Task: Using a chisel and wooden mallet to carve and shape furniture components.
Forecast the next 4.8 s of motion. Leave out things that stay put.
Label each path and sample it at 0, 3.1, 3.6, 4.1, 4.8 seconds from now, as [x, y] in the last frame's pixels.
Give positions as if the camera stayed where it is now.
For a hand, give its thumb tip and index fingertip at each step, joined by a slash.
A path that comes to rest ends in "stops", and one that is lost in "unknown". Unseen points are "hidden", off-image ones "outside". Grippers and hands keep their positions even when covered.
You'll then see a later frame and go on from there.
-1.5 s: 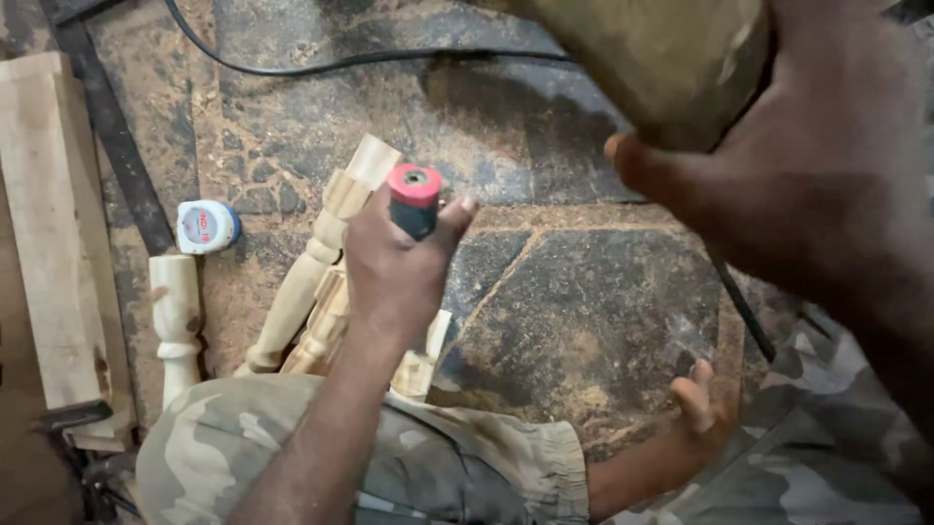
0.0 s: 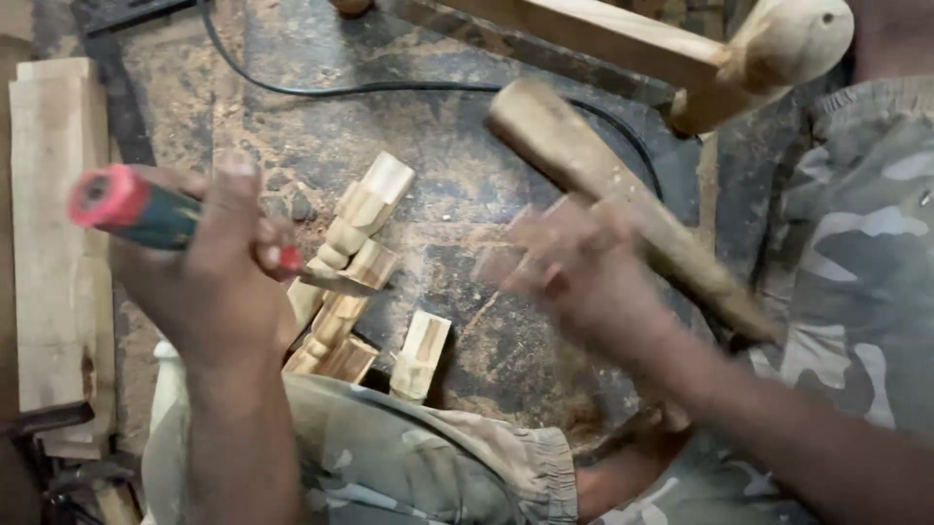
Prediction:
pale turned wooden leg: [419, 360] hidden outside [411, 299] [308, 74]

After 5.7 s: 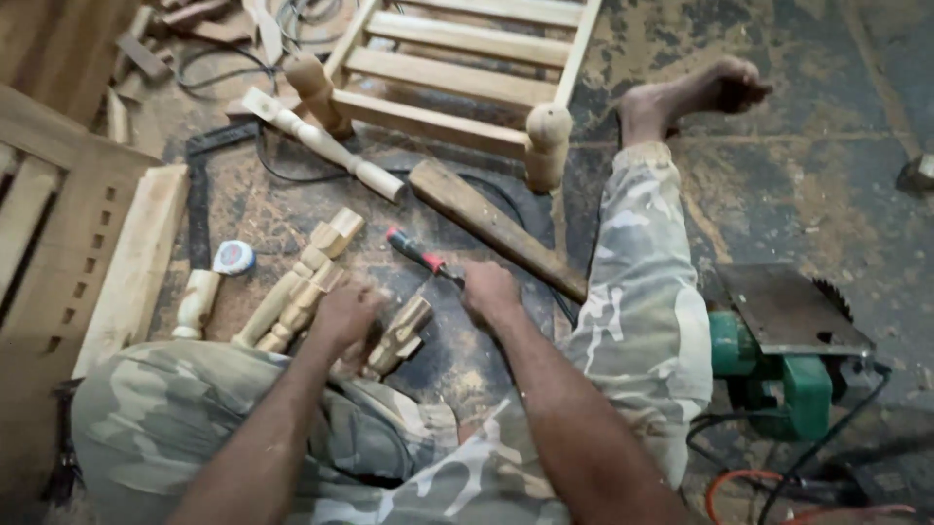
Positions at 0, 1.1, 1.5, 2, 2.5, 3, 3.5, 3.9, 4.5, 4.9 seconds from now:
red and green handled chisel: [433, 262] [368, 175] [291, 241] [286, 260] [268, 263] [287, 251] [304, 240] [377, 177] [379, 181] [378, 189]
wooden club mallet: [493, 227] [493, 227] [473, 216] [410, 179] [275, 200] [320, 235] [363, 194] [489, 165] [530, 185] [483, 155]
streaked turned wooden leg: [394, 343] [375, 338] [373, 324] stops
left hand: [385, 307]/[373, 292] [366, 324]/[358, 312] [327, 244]/[323, 238] [363, 283]/[351, 295] [351, 303]/[350, 286] [377, 325]/[374, 294] [358, 270]/[364, 267] [417, 219]/[400, 233] [424, 224]/[402, 238] [419, 235]/[401, 248]
right hand: [469, 286]/[473, 277] [430, 273]/[412, 267] [452, 240]/[469, 200] [409, 228]/[441, 169] [350, 244]/[332, 175] [375, 257]/[359, 205] [425, 256]/[427, 188] [477, 225]/[512, 165] [495, 162]/[512, 150] [474, 200]/[488, 156]

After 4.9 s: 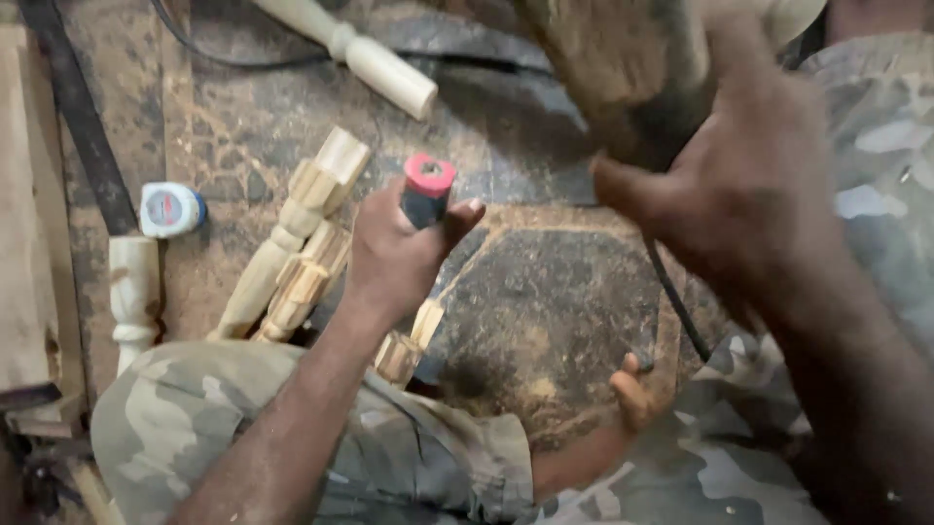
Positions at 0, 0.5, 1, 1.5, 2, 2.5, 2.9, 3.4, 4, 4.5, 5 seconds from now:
red and green handled chisel: [426, 197] [454, 198] [465, 217] [422, 194] [464, 228] [307, 380] [316, 436] hidden hidden [345, 396] [344, 391]
wooden club mallet: [642, 95] [714, 99] [624, 119] [699, 103] [650, 109] [510, 191] [350, 351] [376, 352] [376, 428] [340, 378] [443, 319]
left hand: [469, 210]/[437, 229] [503, 214]/[464, 231] [511, 233]/[485, 237] [475, 214]/[449, 225] [505, 236]/[474, 242] [395, 346]/[370, 362] [399, 383]/[386, 359] [389, 371]/[368, 322] [424, 384]/[419, 362] [404, 355]/[385, 320] [396, 359]/[372, 333]
right hand: [594, 177]/[626, 74] [683, 179]/[719, 100] [675, 245]/[688, 120] [660, 226]/[729, 100] [673, 248]/[738, 127] [578, 361]/[603, 211] [404, 417]/[348, 338] [448, 413]/[394, 369] [430, 506]/[415, 518] [392, 484]/[371, 415] [483, 394]/[466, 320]

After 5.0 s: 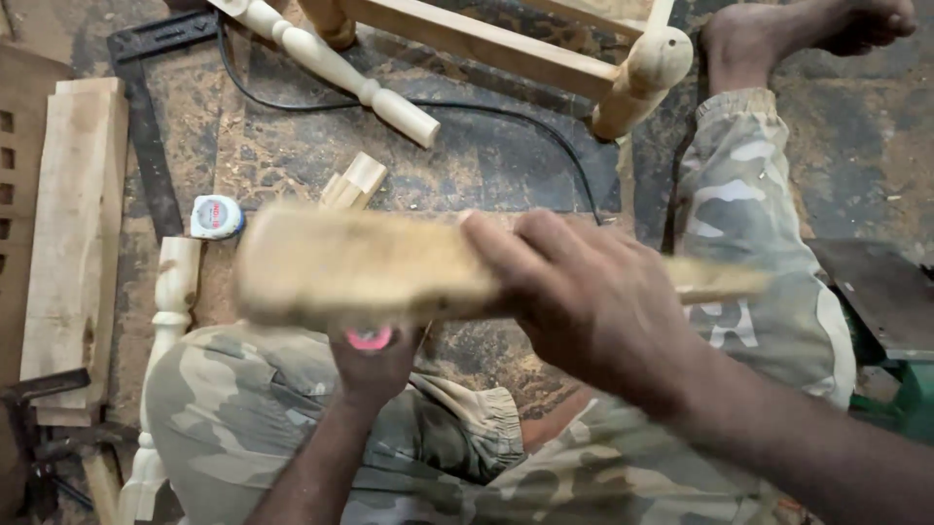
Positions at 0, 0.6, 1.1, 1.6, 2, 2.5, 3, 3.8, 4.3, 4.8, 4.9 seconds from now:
red and green handled chisel: [369, 338] [217, 300] [232, 319] [484, 232] [488, 247] [488, 247] [481, 229] [403, 250] [311, 249] [349, 281] [351, 289]
wooden club mallet: [452, 270] [553, 205] [553, 205] [553, 205] [553, 205] [553, 205] [553, 205] [553, 205] [548, 199] [487, 120] [397, 133]
streaked turned wooden leg: [411, 328] [411, 328] [411, 328] [411, 320] [388, 227] [325, 43] [309, 45] stops
streaked turned wooden leg: [330, 261] [330, 261] [330, 261] [330, 261] [336, 260] [342, 260] [401, 309] [406, 320] stops
left hand: [408, 325]/[392, 296] [228, 263]/[215, 281] [286, 281]/[265, 286] [419, 358]/[395, 343] [413, 148]/[361, 120] [339, 291]/[317, 275] [411, 336]/[381, 324] [287, 201]/[338, 166] [375, 247]/[356, 261] [416, 272]/[391, 286] [415, 278]/[399, 287]
right hand: [490, 285]/[481, 218] [474, 323]/[418, 301] [479, 350]/[431, 322] [501, 270]/[514, 251] [436, 333]/[448, 270] [418, 207]/[435, 144] [506, 244]/[502, 235] [454, 282]/[432, 283] [526, 234]/[560, 172] [494, 225]/[530, 105] [470, 228]/[479, 87]

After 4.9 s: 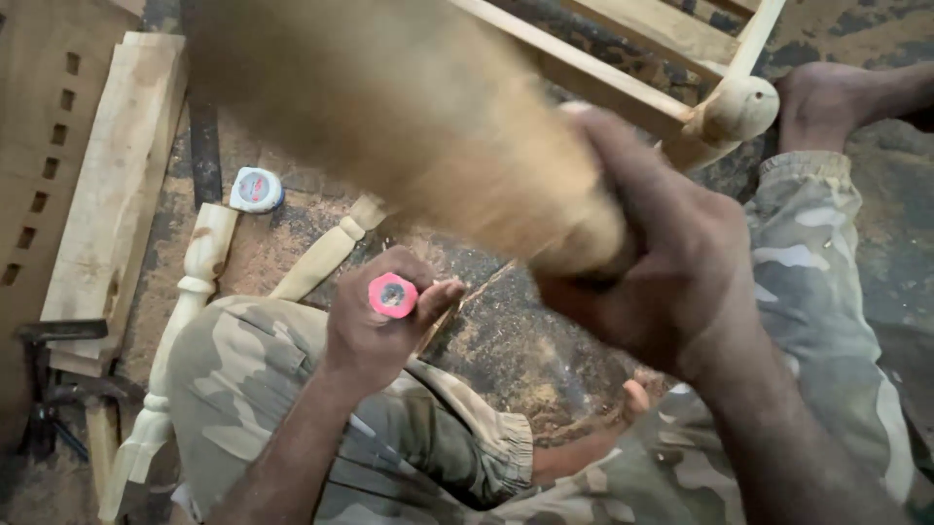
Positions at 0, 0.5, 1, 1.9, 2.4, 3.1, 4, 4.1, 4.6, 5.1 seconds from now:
red and green handled chisel: [393, 296] [376, 310] [414, 324] [516, 185] [521, 189] [493, 184] [500, 202] [486, 214] [477, 200] [487, 219]
wooden club mallet: [467, 146] [338, 173] [504, 92] [748, 206] [554, 206] [612, 157] [671, 184] [551, 223] [562, 207] [561, 221]
left hand: [452, 292]/[434, 297] [427, 305]/[416, 297] [469, 313]/[446, 329] [542, 202]/[508, 222] [544, 207]/[525, 209] [520, 203]/[494, 219] [523, 218]/[497, 231] [512, 227]/[499, 230] [501, 214]/[478, 216] [511, 234]/[501, 232]
right hand: [529, 258]/[573, 119] [493, 287]/[455, 209] [557, 268]/[641, 69] [681, 250]/[710, 202] [626, 263]/[631, 227] [634, 244]/[673, 164] [686, 241]/[684, 236] [627, 279]/[620, 217] [630, 248]/[659, 178] [621, 276]/[642, 190]

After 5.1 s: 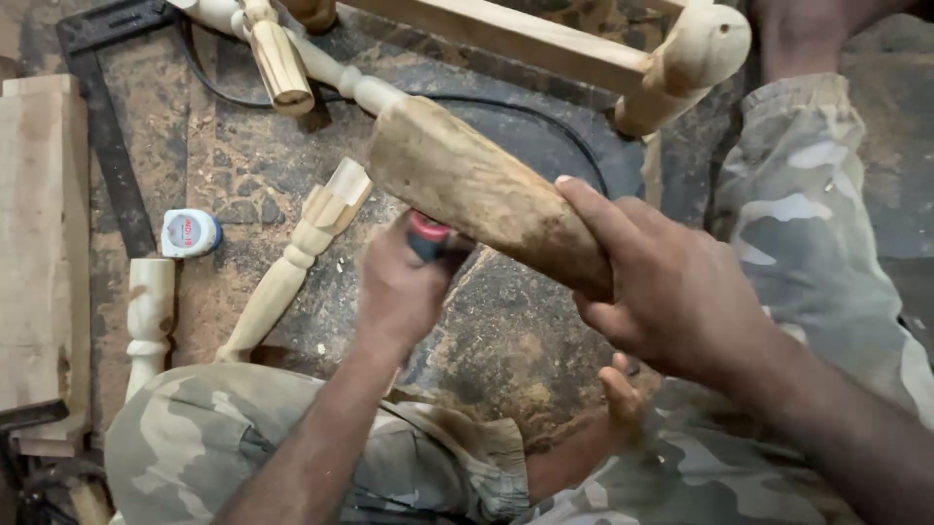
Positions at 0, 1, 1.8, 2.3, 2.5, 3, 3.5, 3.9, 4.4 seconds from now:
red and green handled chisel: [426, 238] [336, 352] [305, 375] [276, 396] [195, 399] [148, 407] [523, 263] [560, 240] [585, 211]
wooden club mallet: [525, 211] [221, 267] [404, 378] [543, 259] [548, 238] stops
streaked turned wooden leg: [395, 361] [395, 361] [395, 361] [395, 361] [395, 361] [395, 361] [387, 370] [320, 303] [132, 78]
pale turned wooden leg: [292, 262] [292, 262] [292, 262] [292, 262] [292, 262] [292, 262] [292, 262] [292, 262] [297, 209]
left hand: [466, 241]/[456, 239] [384, 341]/[373, 343] [396, 362]/[385, 331] [329, 330]/[299, 349] [238, 332]/[208, 352] [192, 345]/[166, 366] [413, 387]/[372, 352] [362, 292]/[315, 249] [314, 208]/[284, 187]
right hand: [597, 274]/[606, 168] [376, 388]/[342, 304] [452, 368]/[399, 344] [547, 293]/[515, 210] [543, 280]/[510, 212] [453, 361]/[399, 346] [537, 325]/[538, 324] [573, 304]/[579, 295] [599, 285]/[608, 285]

